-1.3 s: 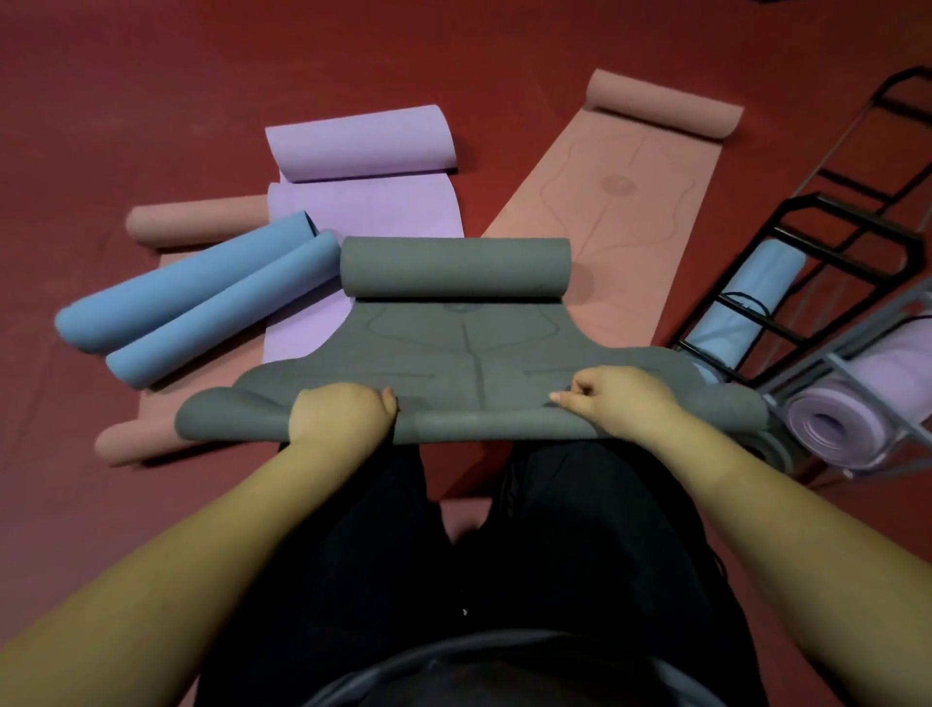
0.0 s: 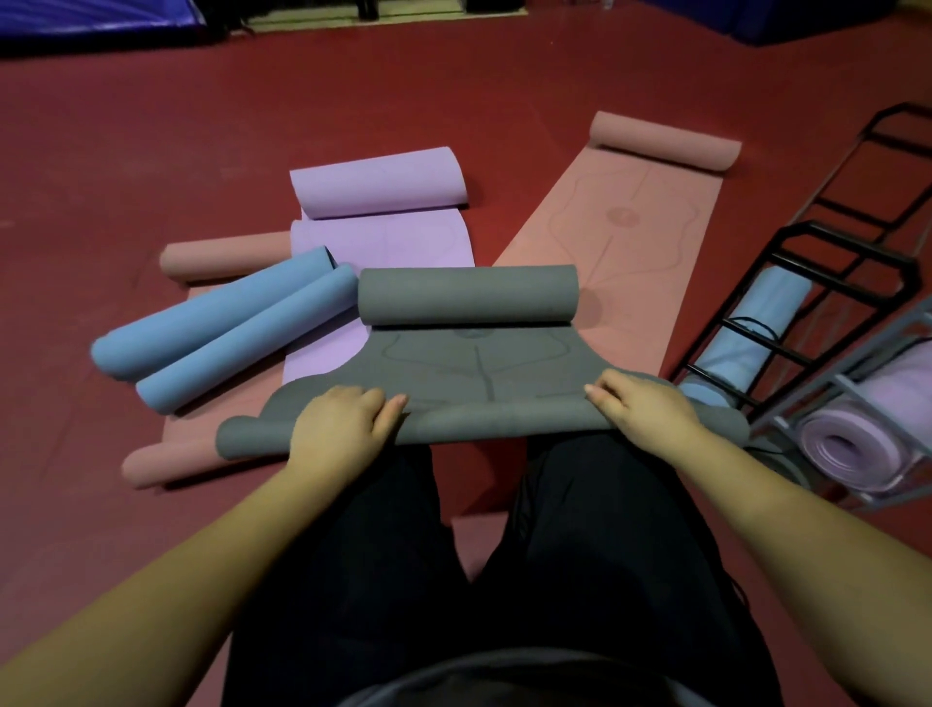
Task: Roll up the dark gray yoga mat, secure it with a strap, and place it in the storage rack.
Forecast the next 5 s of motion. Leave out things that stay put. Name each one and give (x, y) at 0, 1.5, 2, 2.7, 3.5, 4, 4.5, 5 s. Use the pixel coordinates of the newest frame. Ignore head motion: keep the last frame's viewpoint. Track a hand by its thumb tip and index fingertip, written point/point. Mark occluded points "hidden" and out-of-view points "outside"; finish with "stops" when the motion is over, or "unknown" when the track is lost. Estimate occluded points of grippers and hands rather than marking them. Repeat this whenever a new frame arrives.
dark gray yoga mat: (482, 379) (478, 365) (478, 360) (477, 357) (481, 376) (479, 375) (481, 363) (480, 389)
left hand: (402, 401)/(367, 430) (396, 362)/(374, 382) (399, 359)/(374, 383) (394, 338)/(372, 364) (403, 357)/(385, 378) (398, 379)/(374, 410) (404, 336)/(380, 362) (390, 362)/(382, 376)
right hand: (588, 389)/(607, 407) (587, 359)/(594, 376) (570, 365)/(600, 390) (576, 342)/(613, 379) (569, 370)/(599, 390) (563, 369)/(585, 384) (574, 350)/(596, 369) (571, 378)/(596, 400)

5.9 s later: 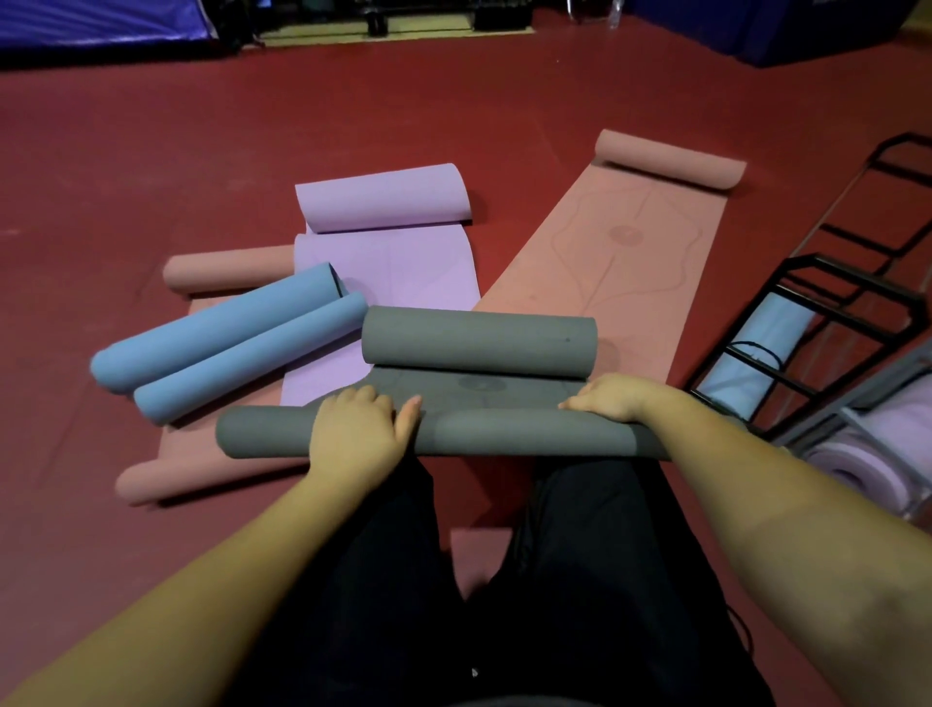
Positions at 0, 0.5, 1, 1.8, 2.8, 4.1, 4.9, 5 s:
left hand: (409, 406)/(374, 439) (406, 381)/(379, 409) (401, 373)/(382, 396) (399, 396)/(383, 410) (422, 374)/(395, 399) (417, 388)/(386, 402) (411, 401)/(402, 410) (412, 406)/(410, 417)
right hand: (559, 404)/(576, 415) (562, 403)/(589, 408) (568, 384)/(599, 408) (561, 400)/(578, 417) (565, 403)/(582, 408) (559, 396)/(578, 403) (568, 403)/(584, 405) (571, 419)/(592, 410)

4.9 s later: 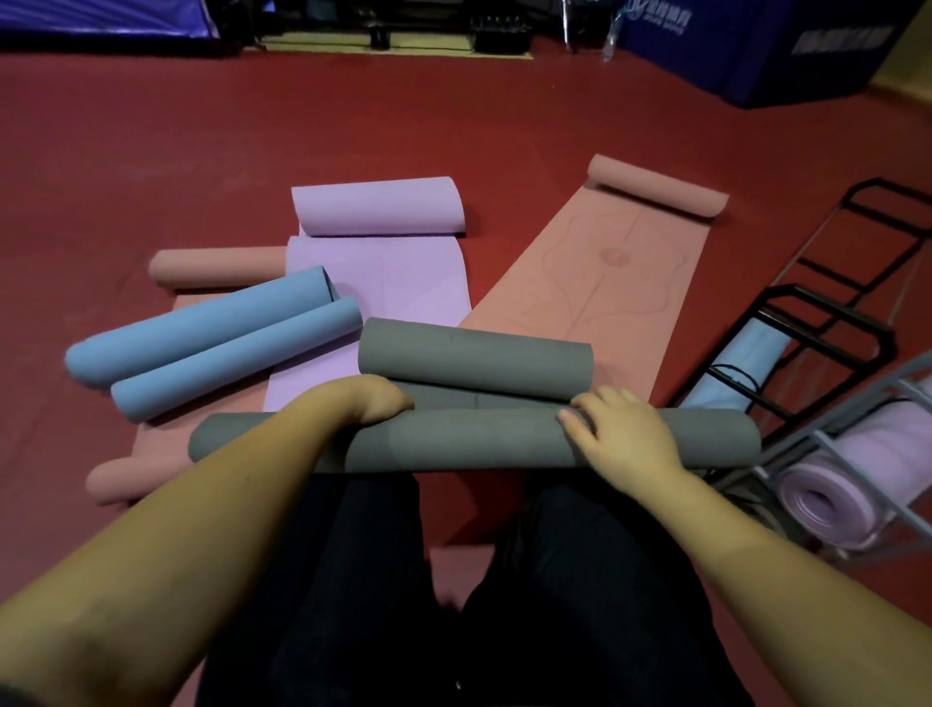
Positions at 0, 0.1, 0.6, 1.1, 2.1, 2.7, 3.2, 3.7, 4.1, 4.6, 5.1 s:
dark gray yoga mat: (476, 429) (474, 430) (474, 419) (480, 407) (478, 418) (483, 408) (482, 438) (479, 430) (478, 422) (481, 414) (486, 435)
left hand: (407, 406)/(396, 415) (407, 411)/(404, 422) (399, 362)/(381, 390) (412, 380)/(377, 410) (416, 373)/(390, 388) (420, 378)/(381, 400) (421, 396)/(379, 416) (423, 393)/(400, 391) (401, 345)/(377, 379) (402, 474)/(389, 393) (411, 484)/(402, 410)
right hand: (563, 413)/(577, 417) (564, 429)/(583, 422) (553, 393)/(579, 416) (547, 372)/(567, 387) (549, 400)/(572, 417) (544, 370)/(564, 386) (539, 405)/(557, 407) (560, 420)/(575, 419) (550, 391)/(571, 412) (543, 377)/(558, 389) (553, 392)/(566, 399)

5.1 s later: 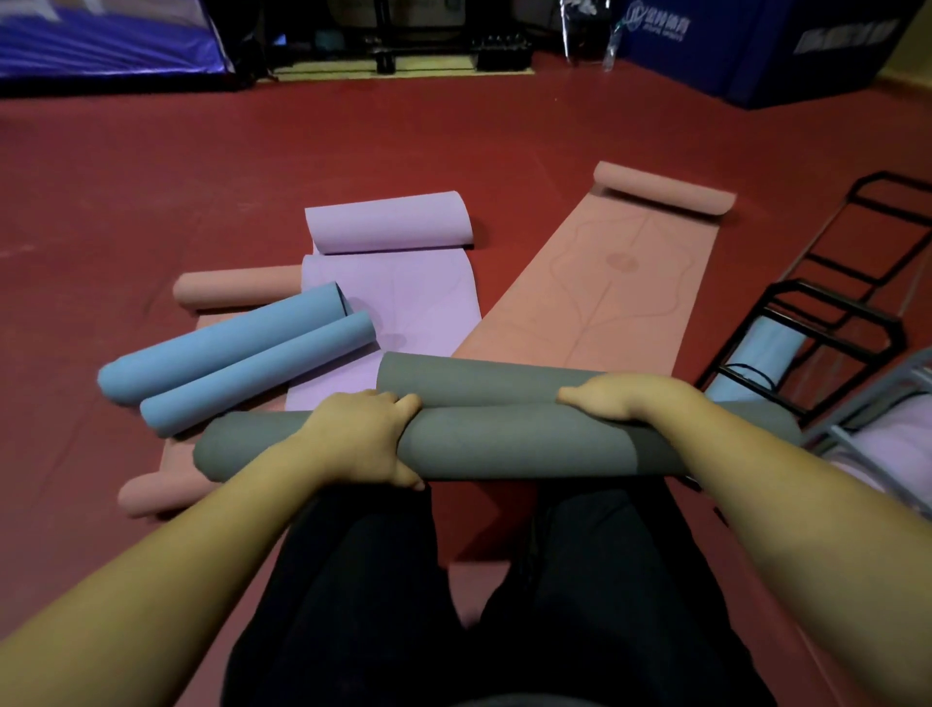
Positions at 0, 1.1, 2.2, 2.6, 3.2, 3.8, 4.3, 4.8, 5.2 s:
dark gray yoga mat: (495, 434) (487, 416) (492, 429) (489, 424) (492, 413) (498, 447) (491, 430) (490, 423) (489, 416)
left hand: (424, 482)/(413, 413) (429, 472)/(413, 403) (424, 457)/(427, 420) (427, 441)/(432, 419) (419, 464)/(423, 386) (421, 494)/(435, 413) (416, 454)/(439, 420) (432, 426)/(442, 400) (419, 488)/(410, 394)
right hand: (559, 392)/(573, 398) (547, 382)/(577, 405) (554, 373)/(570, 396) (544, 393)/(575, 403) (538, 369)/(563, 389) (538, 401)/(551, 408) (548, 385)/(571, 406) (550, 393)/(567, 384) (538, 378)/(566, 396)

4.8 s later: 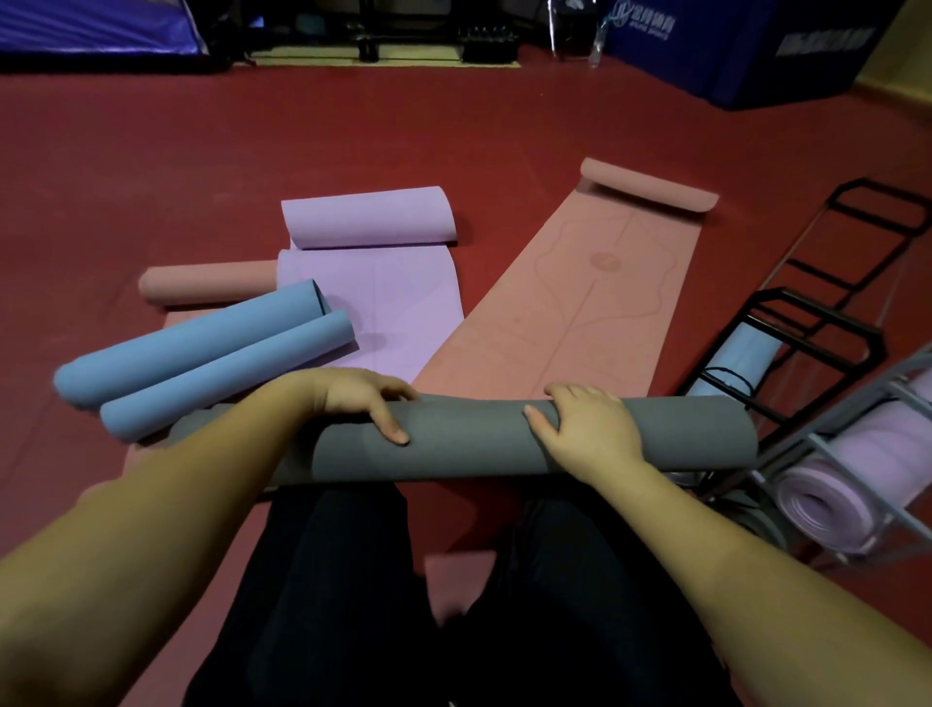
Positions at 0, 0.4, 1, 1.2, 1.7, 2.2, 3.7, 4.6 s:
dark gray yoga mat: (467, 439) (468, 430) (469, 437) (476, 466) (459, 447) (458, 441) (466, 451) (464, 428)
left hand: (405, 445)/(417, 413) (393, 507)/(384, 407) (392, 495)/(389, 410) (385, 526)/(393, 436) (381, 476)/(399, 437) (396, 441)/(399, 408) (365, 498)/(392, 425) (393, 478)/(379, 407)
right hand: (530, 408)/(549, 395) (518, 391)/(547, 409) (526, 374)/(547, 384) (521, 404)/(537, 406) (573, 383)/(581, 401) (559, 389)/(582, 414) (555, 358)/(562, 389) (522, 378)/(553, 402)

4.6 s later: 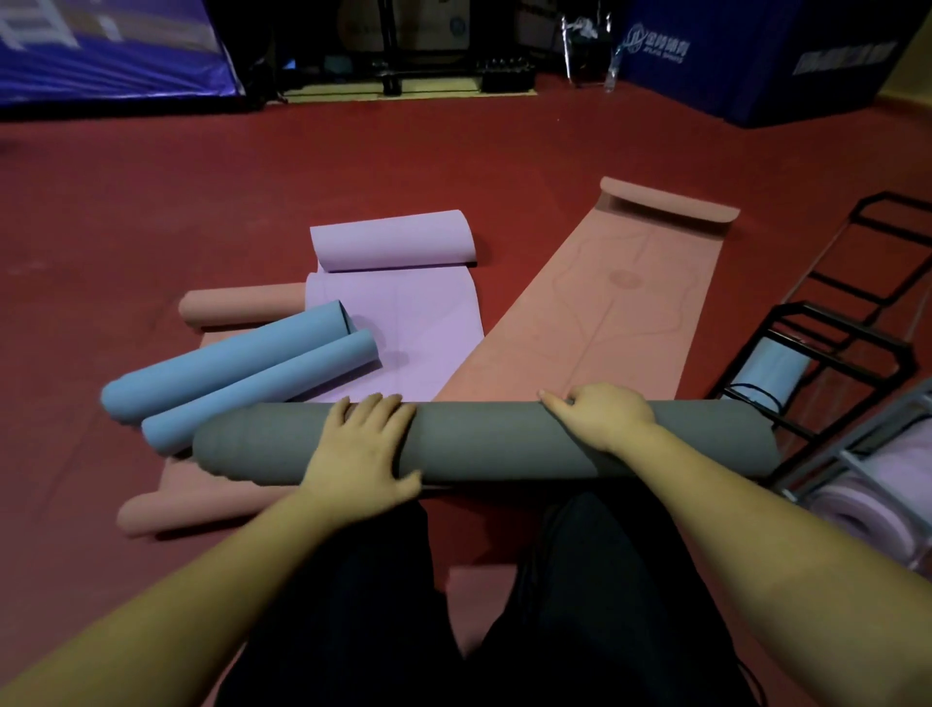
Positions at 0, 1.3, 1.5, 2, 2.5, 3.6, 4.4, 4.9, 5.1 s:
dark gray yoga mat: (486, 440) (484, 458) (481, 450) (478, 444) (492, 435) (485, 446) (496, 435) (507, 450) (511, 461)
left hand: (418, 487)/(405, 419) (411, 485)/(427, 439) (412, 470)/(430, 437) (428, 441)/(426, 407) (419, 486)/(419, 398) (409, 468)/(430, 429) (422, 498)/(413, 400) (423, 506)/(418, 403) (421, 515)/(423, 420)
right hand: (542, 392)/(573, 416) (569, 377)/(591, 408) (567, 408)/(586, 413) (554, 396)/(583, 414) (556, 381)/(576, 397) (549, 405)/(579, 419) (537, 379)/(563, 400) (544, 382)/(564, 387) (539, 401)/(554, 416)

